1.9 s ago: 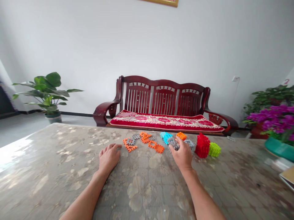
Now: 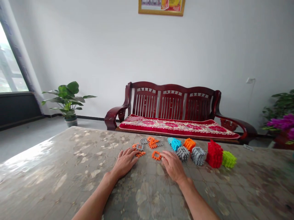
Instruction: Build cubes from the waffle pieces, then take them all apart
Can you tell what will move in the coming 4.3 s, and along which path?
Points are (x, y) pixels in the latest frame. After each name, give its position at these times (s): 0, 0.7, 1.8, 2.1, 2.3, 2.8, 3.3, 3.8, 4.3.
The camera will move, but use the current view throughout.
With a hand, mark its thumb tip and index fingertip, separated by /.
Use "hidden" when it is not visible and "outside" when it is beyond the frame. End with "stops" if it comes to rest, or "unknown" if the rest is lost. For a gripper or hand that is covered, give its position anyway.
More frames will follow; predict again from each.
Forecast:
orange waffle triangle: (140, 154) (142, 154) (146, 164) stops
gray waffle square: (144, 141) hidden (149, 147) stops
gray waffle square: (140, 147) hidden (148, 156) stops
left hand: (137, 157)/(140, 153) (157, 142)/(158, 139) (144, 145)/(142, 140) (124, 154)/(122, 149) (123, 155)/(122, 150) (124, 153)/(124, 147) stops
right hand: (163, 158)/(159, 155) (165, 156)/(160, 152) (165, 155)/(163, 148) (164, 156)/(163, 148) (166, 155)/(163, 147) (166, 156)/(162, 149) (160, 164)/(159, 158) (158, 164)/(158, 164) (161, 160)/(160, 152)

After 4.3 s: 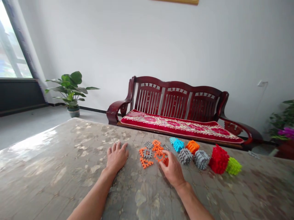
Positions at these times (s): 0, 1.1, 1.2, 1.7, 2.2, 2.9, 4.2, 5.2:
gray waffle square: hidden hidden hidden hidden hidden hidden (179, 168) (189, 152)
orange open square frame piece: (160, 156) (168, 152) (168, 151) (194, 143) stops
right hand: (162, 161)/(162, 152) (169, 156)/(172, 147) (170, 155)/(174, 146) (194, 143)/(202, 135) (197, 145)/(202, 136) (198, 145)/(200, 136) (183, 171)/(179, 165) (187, 154)/(192, 148)

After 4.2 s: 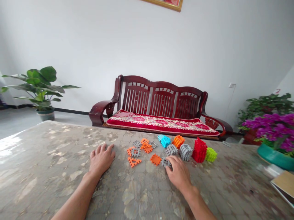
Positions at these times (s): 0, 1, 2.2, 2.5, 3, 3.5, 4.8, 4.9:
gray waffle square: (166, 163) (174, 147) hidden hidden hidden hidden hidden hidden
orange waffle triangle: (145, 146) (145, 146) (137, 150) (136, 155) stops
right hand: (169, 165)/(165, 159) (173, 149)/(177, 143) (144, 158)/(138, 153) (156, 156)/(153, 148) (154, 157)/(155, 149) (161, 154)/(156, 149) (148, 156)/(149, 154) (150, 153)/(150, 154)

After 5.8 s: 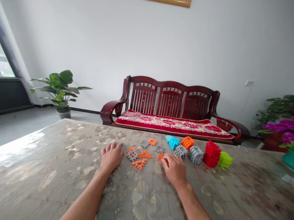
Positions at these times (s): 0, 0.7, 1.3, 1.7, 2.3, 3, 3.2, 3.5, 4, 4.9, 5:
gray open waffle piece: (160, 149) (160, 149) (160, 149) (159, 149) (157, 147) (157, 147) (158, 145) (181, 144) (183, 148) stops
right hand: (165, 158)/(164, 159) (167, 160)/(169, 150) (163, 156)/(164, 152) (159, 149)/(159, 147) (160, 142)/(158, 147) (159, 149)/(159, 142) (159, 148)/(160, 139) (180, 146)/(185, 138) (182, 148)/(189, 144) (146, 147)/(144, 145) (145, 148)/(144, 147)

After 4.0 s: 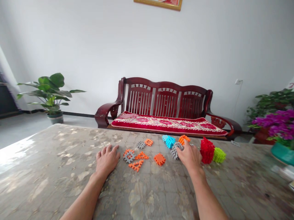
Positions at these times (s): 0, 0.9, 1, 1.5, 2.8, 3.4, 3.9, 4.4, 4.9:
gray waffle square: (141, 145) (140, 146) (140, 145) (142, 147) (139, 153) (138, 152) (155, 147) (169, 158) (165, 158)
right hand: (178, 147)/(184, 142) (143, 148)/(140, 146) (141, 149)/(140, 148) (144, 148)/(142, 149) (142, 158)/(140, 158) (141, 158)/(138, 153) (156, 145)/(156, 139) (171, 145)/(170, 142) (169, 161)/(164, 154)

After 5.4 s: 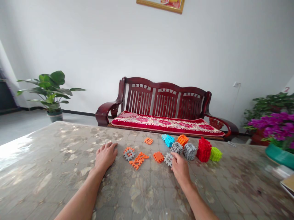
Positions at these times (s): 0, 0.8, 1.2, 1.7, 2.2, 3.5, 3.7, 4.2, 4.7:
gray waffle square: (169, 159) (172, 154) (178, 144) (177, 144) (177, 145) hidden hidden hidden hidden
gray waffle square: (129, 155) (129, 155) (129, 155) (129, 155) (129, 155) (178, 143) stops
right hand: (175, 158)/(170, 153) (172, 157)/(174, 148) (177, 146)/(180, 140) (162, 150)/(161, 145) (127, 159)/(135, 146) (179, 145)/(183, 140) (179, 145)/(183, 139) (159, 159)/(161, 147) (158, 152)/(159, 145)

